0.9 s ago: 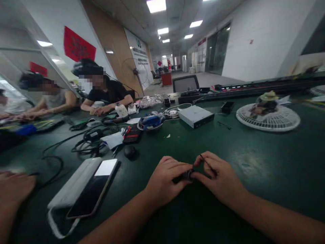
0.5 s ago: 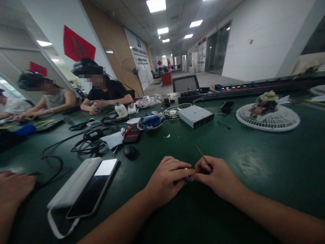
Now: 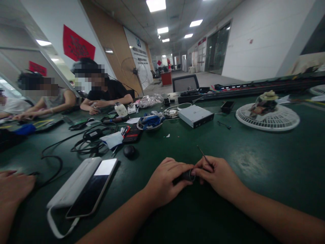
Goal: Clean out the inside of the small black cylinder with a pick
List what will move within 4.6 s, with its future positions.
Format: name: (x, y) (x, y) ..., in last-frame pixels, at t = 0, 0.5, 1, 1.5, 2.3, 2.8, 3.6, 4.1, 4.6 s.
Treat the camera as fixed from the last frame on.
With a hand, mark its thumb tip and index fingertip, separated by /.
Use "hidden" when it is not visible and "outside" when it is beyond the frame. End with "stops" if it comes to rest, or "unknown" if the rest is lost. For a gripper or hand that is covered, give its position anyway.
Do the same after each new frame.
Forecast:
small black cylinder: (186, 176) (184, 175) (171, 163) (173, 164) (175, 168) (168, 158) (183, 173) (184, 174) (181, 171)
thin metal pick with dark handle: (207, 161) (198, 162) (197, 168) (197, 170) (197, 171) (194, 177) (197, 164) (199, 159) (201, 158)
left hand: (191, 184)/(195, 169) (188, 179)/(192, 171) (172, 165)/(173, 159) (172, 167)/(175, 163) (175, 170)/(180, 167) (172, 160)/(172, 153) (185, 178)/(189, 169) (186, 179)/(190, 171) (185, 175)/(187, 166)
right hand: (194, 171)/(209, 173) (195, 174)/(197, 173) (195, 169)/(188, 168) (195, 172)/(188, 171) (196, 172)/(188, 172) (195, 179)/(196, 179) (193, 170)/(191, 166) (194, 165)/(192, 164) (195, 161)/(195, 163)

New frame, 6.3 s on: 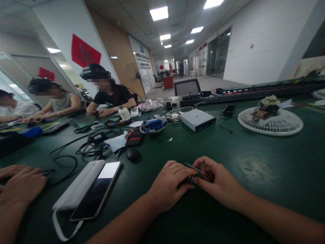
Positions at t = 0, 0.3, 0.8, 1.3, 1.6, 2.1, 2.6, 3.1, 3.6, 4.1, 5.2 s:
small black cylinder: (189, 180) (179, 168) (175, 167) (176, 167) (176, 167) (176, 171) (178, 171) (176, 169) (175, 166) (179, 170) (182, 176)
thin metal pick with dark handle: (200, 171) (199, 168) (199, 173) (199, 177) (199, 173) (197, 179) (199, 178) (199, 173) (200, 167) (205, 167) (203, 178)
left hand: (194, 188)/(200, 176) (181, 171)/(182, 164) (177, 168)/(180, 163) (177, 169)/(182, 163) (177, 169)/(182, 162) (175, 170)/(183, 163) (176, 171)/(184, 165) (177, 170)/(182, 162) (178, 169)/(180, 161) (181, 174)/(185, 165) (184, 180)/(190, 171)
right hand: (194, 180)/(193, 171) (199, 169)/(198, 168) (198, 176)/(195, 177) (198, 181)/(196, 182) (198, 177)/(197, 179) (199, 182)/(196, 184) (199, 181)/(196, 182) (200, 177)/(196, 175) (202, 172)/(202, 177) (201, 175)/(211, 180) (195, 184)/(209, 188)

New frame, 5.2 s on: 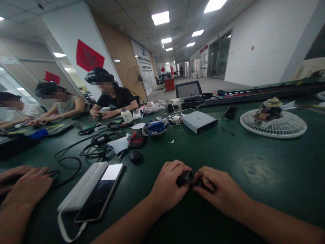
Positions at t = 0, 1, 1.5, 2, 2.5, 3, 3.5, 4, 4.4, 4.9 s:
small black cylinder: (185, 178) (187, 180) (189, 186) (193, 187) (174, 167) (177, 170) (177, 172) (179, 173) stops
thin metal pick with dark handle: (206, 180) (214, 174) (211, 174) (206, 170) (201, 173) (201, 179) (202, 179) stops
left hand: (187, 183)/(192, 173) (193, 186)/(195, 175) (197, 192)/(200, 180) (197, 189)/(203, 180) (179, 168)/(177, 163) (178, 173)/(181, 167) (179, 173)/(184, 167) stops
right hand: (198, 187)/(211, 190) (202, 181)/(217, 187) (201, 183)/(215, 185) (200, 186)/(204, 181) (200, 175)/(191, 171) (199, 180)/(191, 180) (199, 181)/(191, 180) (200, 178)/(191, 175) stops

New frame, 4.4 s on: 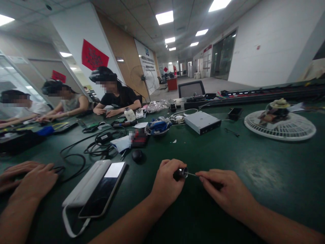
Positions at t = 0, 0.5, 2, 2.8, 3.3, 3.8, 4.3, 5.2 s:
small black cylinder: (181, 174) (181, 174) (178, 171) (180, 172) (180, 173) (182, 174) (180, 174) (180, 167)
thin metal pick with dark handle: (206, 180) (206, 178) (202, 181) (204, 178) (203, 183) (204, 184) (204, 184) (205, 170)
left hand: (181, 175)/(187, 169) (181, 175)/(187, 169) (179, 173)/(184, 166) (180, 175)/(187, 168) (179, 175)/(186, 168) (181, 176)/(188, 170) (180, 176)/(187, 169) (184, 171)/(186, 160)
right hand: (203, 180)/(193, 177) (203, 179)/(194, 176) (202, 183)/(192, 178) (203, 180)/(194, 177) (201, 184)/(193, 183) (202, 185)/(193, 183) (202, 185)/(194, 184) (208, 177)/(206, 182)

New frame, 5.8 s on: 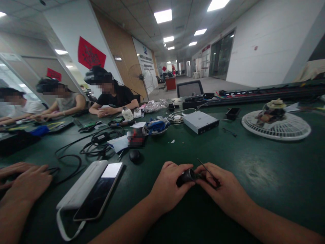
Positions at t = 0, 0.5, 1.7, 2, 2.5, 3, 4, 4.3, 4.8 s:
small black cylinder: (186, 176) (187, 179) (187, 179) (187, 180) (186, 180) (187, 181) (194, 191) (186, 177) (176, 171)
thin metal pick with dark handle: (209, 173) (214, 169) (217, 168) (218, 167) (216, 172) (216, 168) (209, 173) (212, 162) (201, 179)
small round metal insert: (197, 176) (195, 178) (201, 175) (198, 176) (195, 180) (196, 180) (200, 191) hidden hidden
left hand: (194, 184)/(195, 169) (194, 188)/(193, 175) (193, 187)/(192, 176) (192, 185)/(192, 176) (192, 186)/(191, 177) (194, 189)/(192, 179) (199, 196)/(204, 187) (187, 181)/(192, 172) (177, 173)/(178, 166)
right hand: (201, 180)/(213, 188) (200, 177)/(213, 185) (202, 180)/(219, 183) (200, 177)/(219, 182) (200, 182)/(219, 186) (201, 180)/(217, 183) (200, 190)/(205, 185) (208, 168)/(207, 175) (200, 182)/(193, 178)

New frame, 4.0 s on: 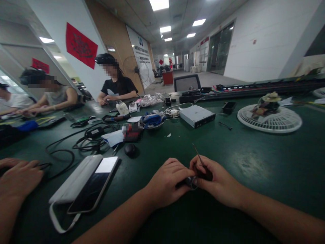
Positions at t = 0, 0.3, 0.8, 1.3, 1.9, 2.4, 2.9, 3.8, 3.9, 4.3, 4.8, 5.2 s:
small black cylinder: (188, 182) (181, 169) (171, 163) (174, 165) (176, 167) (177, 169) (173, 162) (184, 174) (184, 174) (185, 175) (184, 176) (173, 161)
thin metal pick with dark handle: (203, 165) (207, 154) (196, 171) (197, 172) (198, 171) (199, 174) (195, 170) (206, 164) (207, 164) (206, 163) (203, 162) (197, 169)
left hand: (193, 187)/(198, 178) (182, 173)/(187, 164) (172, 166)/(174, 159) (173, 169)/(177, 162) (174, 169)/(180, 164) (175, 171)/(182, 167) (173, 165)/(177, 158) (189, 180)/(195, 168) (189, 180)/(194, 167) (189, 181)/(194, 168) (190, 181)/(195, 170) (175, 164)/(176, 158)
right hand: (195, 181)/(199, 176) (203, 160)/(201, 167) (195, 174)/(188, 170) (198, 176)/(189, 173) (198, 175)/(190, 172) (197, 177)/(188, 175) (193, 179)/(202, 185) (196, 172)/(212, 176) (197, 172)/(213, 177) (196, 172)/(212, 176) (195, 173)/(208, 177) (196, 170)/(189, 168)

